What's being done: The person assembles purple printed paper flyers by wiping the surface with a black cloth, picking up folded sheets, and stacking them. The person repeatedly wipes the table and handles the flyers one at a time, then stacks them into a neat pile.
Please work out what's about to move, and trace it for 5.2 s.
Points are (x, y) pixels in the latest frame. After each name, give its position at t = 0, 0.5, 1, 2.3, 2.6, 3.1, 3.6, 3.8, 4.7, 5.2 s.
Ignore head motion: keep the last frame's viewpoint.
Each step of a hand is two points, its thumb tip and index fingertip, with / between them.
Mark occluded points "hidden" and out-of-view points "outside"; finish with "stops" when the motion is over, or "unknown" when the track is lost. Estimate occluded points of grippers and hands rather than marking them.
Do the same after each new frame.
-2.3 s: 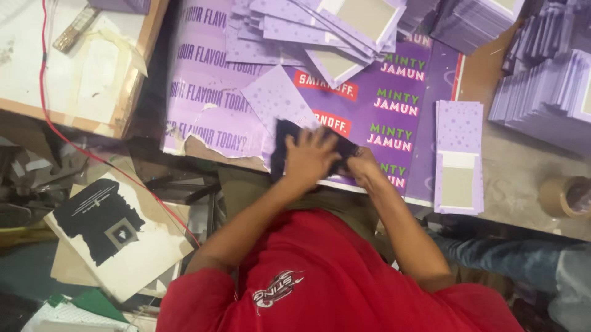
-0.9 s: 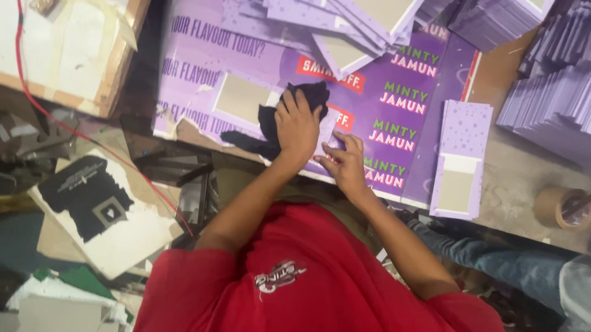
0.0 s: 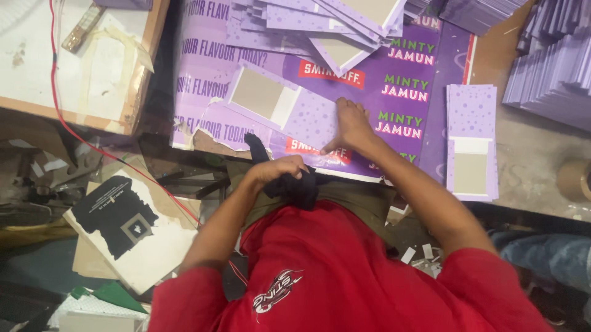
black cloth: (291, 183) (293, 203) (295, 208) (333, 190) (335, 130) (225, 99) (320, 130) (224, 85) (223, 73) (225, 69)
purple dotted flyer: (284, 106) (307, 28) outside (338, 11) (338, 11) (338, 11) (338, 11) (338, 11) hidden hidden
purple dotted flyer: (471, 141) (471, 141) (471, 141) (444, 158) (329, 147) (308, 143) (282, 116) (295, 123) outside outside
left hand: (297, 175)/(304, 177) (294, 189)/(300, 190) (294, 193)/(300, 193) (332, 168)/(341, 166) (353, 144)/(347, 123) (224, 79)/(201, 79) (329, 135)/(326, 119) (238, 88)/(233, 75) (228, 85)/(214, 69) (229, 83)/(216, 67)
right hand: (323, 149)/(335, 109) (378, 27)/(386, 9) outside (428, 217)/(480, 183) (351, 195)/(374, 141) (363, 168)/(372, 155) (335, 164)/(332, 160) (341, 162)/(339, 159) (447, 165)/(497, 138) (466, 162)/(481, 143)

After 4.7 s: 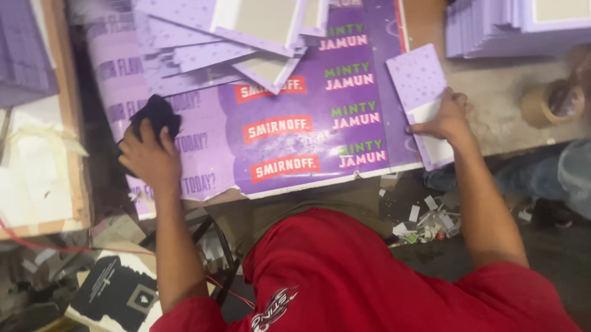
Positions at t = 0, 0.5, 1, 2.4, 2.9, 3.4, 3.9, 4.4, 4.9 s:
black cloth: (155, 120) (156, 115) (150, 120) (155, 115) (162, 126) (147, 135) (153, 118) stops
purple dotted flyer: (425, 106) (432, 102) (389, 126) (261, 143) (248, 144) (241, 12) hidden hidden hidden
purple dotted flyer: hidden (419, 104) (419, 104) (419, 104) (419, 104) (419, 104) (432, 97) stops
left hand: (165, 130)/(145, 120) (165, 128)/(145, 117) (163, 128)/(142, 120) (173, 129)/(157, 129) (167, 132)/(150, 126) (145, 142)/(127, 139) (151, 125)/(132, 124) (151, 130)/(132, 127) (155, 129)/(136, 129)
right hand: (409, 128)/(447, 85) (425, 121)/(433, 95) (389, 164)/(407, 106) (308, 167)/(300, 163) (308, 156)/(303, 155) unknown

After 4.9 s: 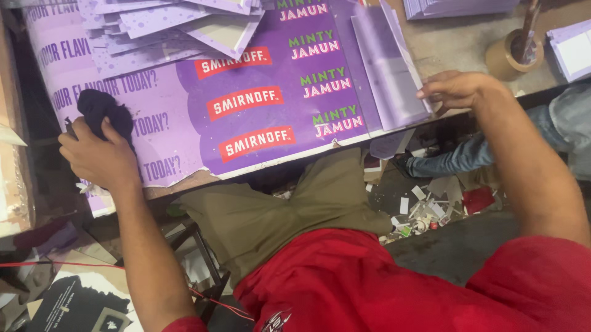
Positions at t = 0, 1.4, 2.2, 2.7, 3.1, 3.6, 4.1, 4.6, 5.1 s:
black cloth: (104, 114) (82, 115) (90, 121) (88, 117) (110, 102) (111, 103) (210, 103) (148, 97) (106, 100)
purple dotted flyer: (392, 65) (210, 125) (207, 72) outside hidden hidden hidden hidden hidden
purple dotted flyer: hidden (352, 59) (352, 59) (352, 59) (392, 58) (407, 42) (237, 142) (226, 123) (203, 119)
left hand: (107, 128)/(84, 128) (100, 130)/(57, 123) (88, 123)/(69, 118) (91, 122)/(71, 118) (109, 112)/(86, 105) (108, 116)/(85, 108) (202, 122)/(184, 104) (145, 86)/(126, 85) (119, 113)/(85, 109)
right hand: (423, 96)/(416, 92) (273, 132)/(261, 127) (261, 46)/(261, 38) unknown

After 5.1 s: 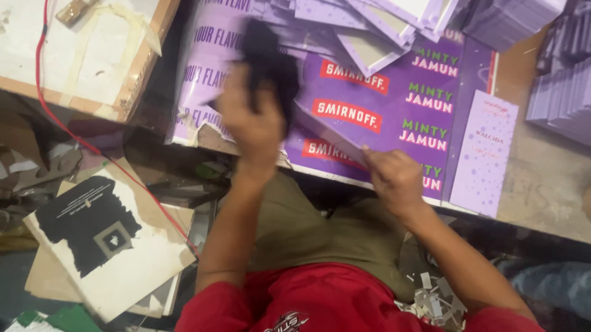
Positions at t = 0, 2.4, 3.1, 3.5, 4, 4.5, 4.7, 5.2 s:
black cloth: (268, 74) (222, 101) (231, 105) (227, 106) (307, 112) (294, 91) (354, 129) (379, 144)
purple dotted flyer: (323, 129) outside outside hidden hidden hidden hidden hidden
purple dotted flyer: (484, 153) (484, 153) (494, 157) (492, 177) (327, 152) (333, 124) (319, 119) (320, 135)
left hand: (269, 89)/(249, 72) (230, 105)/(212, 92) (238, 112)/(217, 97) (233, 112)/(215, 96) (314, 121)/(309, 98) (293, 105)/(281, 87) (368, 142)/(361, 120) (394, 152)/(383, 143)

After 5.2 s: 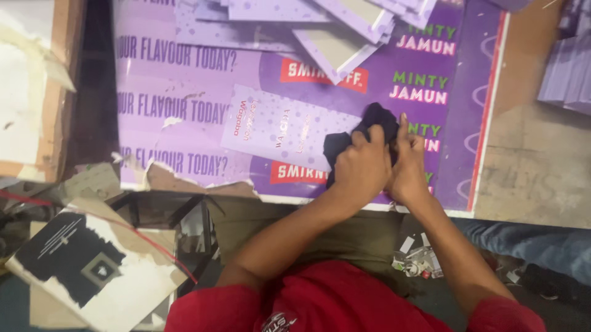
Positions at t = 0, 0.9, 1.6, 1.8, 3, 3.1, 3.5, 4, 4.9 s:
black cloth: (367, 136) (237, 88) (163, 79) (169, 77) (186, 81) (223, 115) (420, 191) (442, 64) (476, 83)
purple dotted flyer: (300, 131) (300, 139) (277, 135) (280, 151) outside outside outside outside outside
loose pile of purple flyers: (305, 26) (305, 26) (305, 26) (305, 26) (305, 26) (305, 26) (305, 26) (305, 26) outside
left hand: (385, 145)/(371, 135) (258, 101)/(240, 91) (180, 89)/(156, 90) (181, 92)/(156, 92) (202, 121)/(179, 87) (246, 160)/(219, 135) (385, 284)/(391, 266) (289, 231)/(286, 229) outside
right hand: (377, 150)/(406, 114) (352, 186)/(376, 108) (335, 177)/(330, 94) (335, 170)/(337, 134) (334, 256)/(339, 231) (363, 282)/(358, 243) (470, 240)/(465, 220) (422, 100)/(465, 75) outside

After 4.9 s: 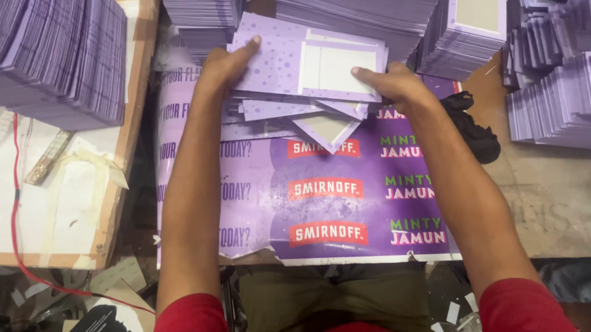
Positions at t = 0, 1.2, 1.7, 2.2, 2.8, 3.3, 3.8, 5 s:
purple dotted flyer: (305, 67) (295, 92) (311, 213) (315, 245) (305, 241) (306, 243) (306, 243) (302, 159)
loose pile of purple flyers: (305, 83) (291, 96) (297, 182) (308, 244) (302, 254) (304, 261) (303, 253) (309, 243)
left hand: (250, 42)/(232, 62) (215, 65)/(216, 66) (225, 238)/(182, 157) (251, 225)/(211, 172) (205, 304)/(183, 289) outside/(265, 307) (264, 289)/(249, 268) (308, 194)/(298, 150)
right hand: (358, 75)/(377, 78) (358, 113)/(356, 101) (375, 203)/(373, 137) (370, 221)/(367, 150) (375, 245)/(385, 175) (359, 282)/(367, 245) (359, 239)/(379, 205) (328, 287)/(308, 278)

